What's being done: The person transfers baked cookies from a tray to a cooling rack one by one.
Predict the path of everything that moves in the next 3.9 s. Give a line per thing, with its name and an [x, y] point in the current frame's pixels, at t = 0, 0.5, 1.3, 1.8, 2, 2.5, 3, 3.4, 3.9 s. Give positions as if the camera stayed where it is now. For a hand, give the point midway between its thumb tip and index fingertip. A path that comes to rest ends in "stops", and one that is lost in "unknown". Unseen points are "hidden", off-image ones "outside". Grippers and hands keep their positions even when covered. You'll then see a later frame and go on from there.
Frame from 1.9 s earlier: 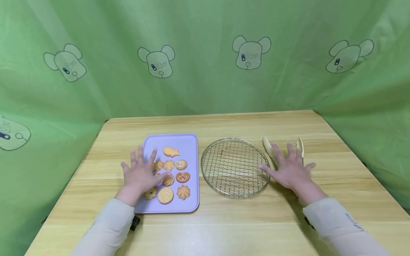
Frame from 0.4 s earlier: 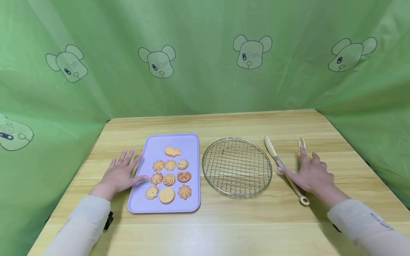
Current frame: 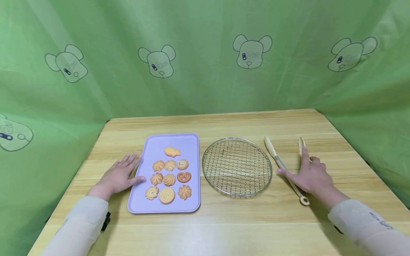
cream-tipped metal tongs: [290, 165] [290, 165] [290, 163] [292, 158] [292, 154] [289, 152] [284, 150] [271, 147] [249, 153]
right hand: [301, 156] [301, 158] [302, 165] [305, 159] [305, 156] [303, 153] [297, 151] [281, 148] [259, 154]

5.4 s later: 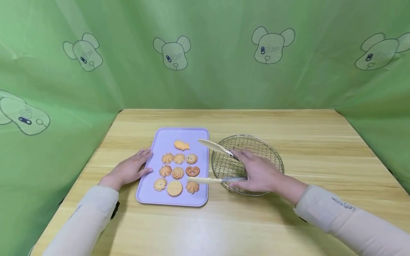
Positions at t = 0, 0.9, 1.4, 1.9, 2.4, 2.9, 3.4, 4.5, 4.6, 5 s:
cream-tipped metal tongs: [227, 167] [219, 180] [219, 182] [218, 182] [218, 182] [219, 181] [226, 173] [247, 156] [248, 156] [254, 153]
ridged star-shaped cookie: [193, 187] [193, 187] [193, 187] [193, 187] [192, 185] [191, 182] [197, 170] [221, 147] [223, 146] [229, 144]
right hand: [239, 166] [233, 179] [232, 181] [233, 181] [232, 180] [234, 180] [240, 175] [260, 158] [262, 157] [268, 155]

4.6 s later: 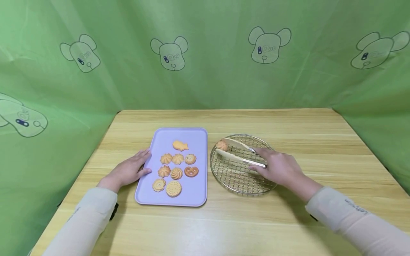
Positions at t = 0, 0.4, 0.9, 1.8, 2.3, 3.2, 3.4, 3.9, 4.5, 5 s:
cream-tipped metal tongs: [247, 155] [252, 152] [258, 150] [262, 150] [263, 149] [256, 149] [252, 151] [238, 158] [224, 167] [219, 170]
ridged star-shaped cookie: [222, 146] [228, 144] [236, 141] [242, 140] stops
right hand: [261, 157] [265, 154] [272, 153] [276, 152] [276, 151] [271, 151] [265, 153] [252, 158] [238, 167] [234, 170]

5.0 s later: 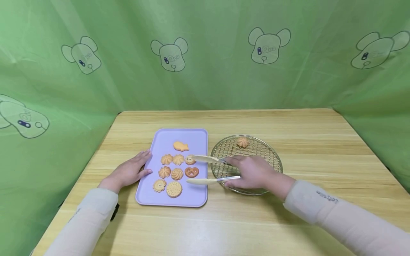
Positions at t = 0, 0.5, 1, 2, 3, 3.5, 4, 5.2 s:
cream-tipped metal tongs: [219, 170] [217, 170] [215, 170] [215, 170] [230, 161] [241, 158] [252, 155] [274, 151]
brown pretzel-shaped cookie: [192, 172] [192, 172] [192, 172] [191, 172] [204, 158] [216, 152] [226, 147] [248, 143]
right hand: [234, 170] [231, 169] [229, 169] [229, 170] [245, 163] [256, 159] [267, 157] [290, 153]

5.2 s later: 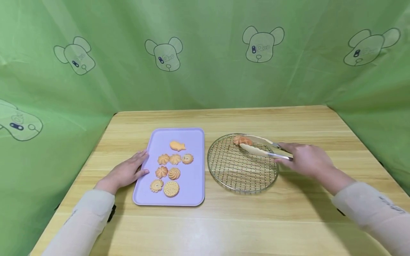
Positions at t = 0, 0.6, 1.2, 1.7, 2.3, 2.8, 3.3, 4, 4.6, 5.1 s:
cream-tipped metal tongs: [270, 149] [277, 149] [278, 150] [277, 149] [269, 149] [257, 149] [244, 148] [224, 153] [211, 157] [208, 158]
brown pretzel-shaped cookie: [244, 142] [253, 143] stops
right hand: [285, 151] [290, 150] [292, 151] [290, 150] [284, 150] [271, 150] [258, 150] [238, 153] [226, 157] [223, 157]

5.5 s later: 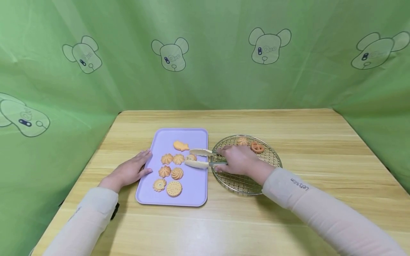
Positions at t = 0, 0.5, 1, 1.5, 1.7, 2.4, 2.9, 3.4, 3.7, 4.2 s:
cream-tipped metal tongs: [211, 159] [212, 159] [216, 155] [226, 153] [229, 153] [244, 154] [256, 155] [267, 157] [273, 158] [283, 157]
round smiley-face cookie: [191, 159] [191, 158] [194, 153] [201, 150] [204, 150] [217, 151] [228, 153] [239, 155] [244, 156] [254, 155]
right hand: [226, 158] [226, 158] [231, 156] [240, 155] [243, 155] [259, 156] [270, 156] [282, 158] [288, 160] [299, 159]

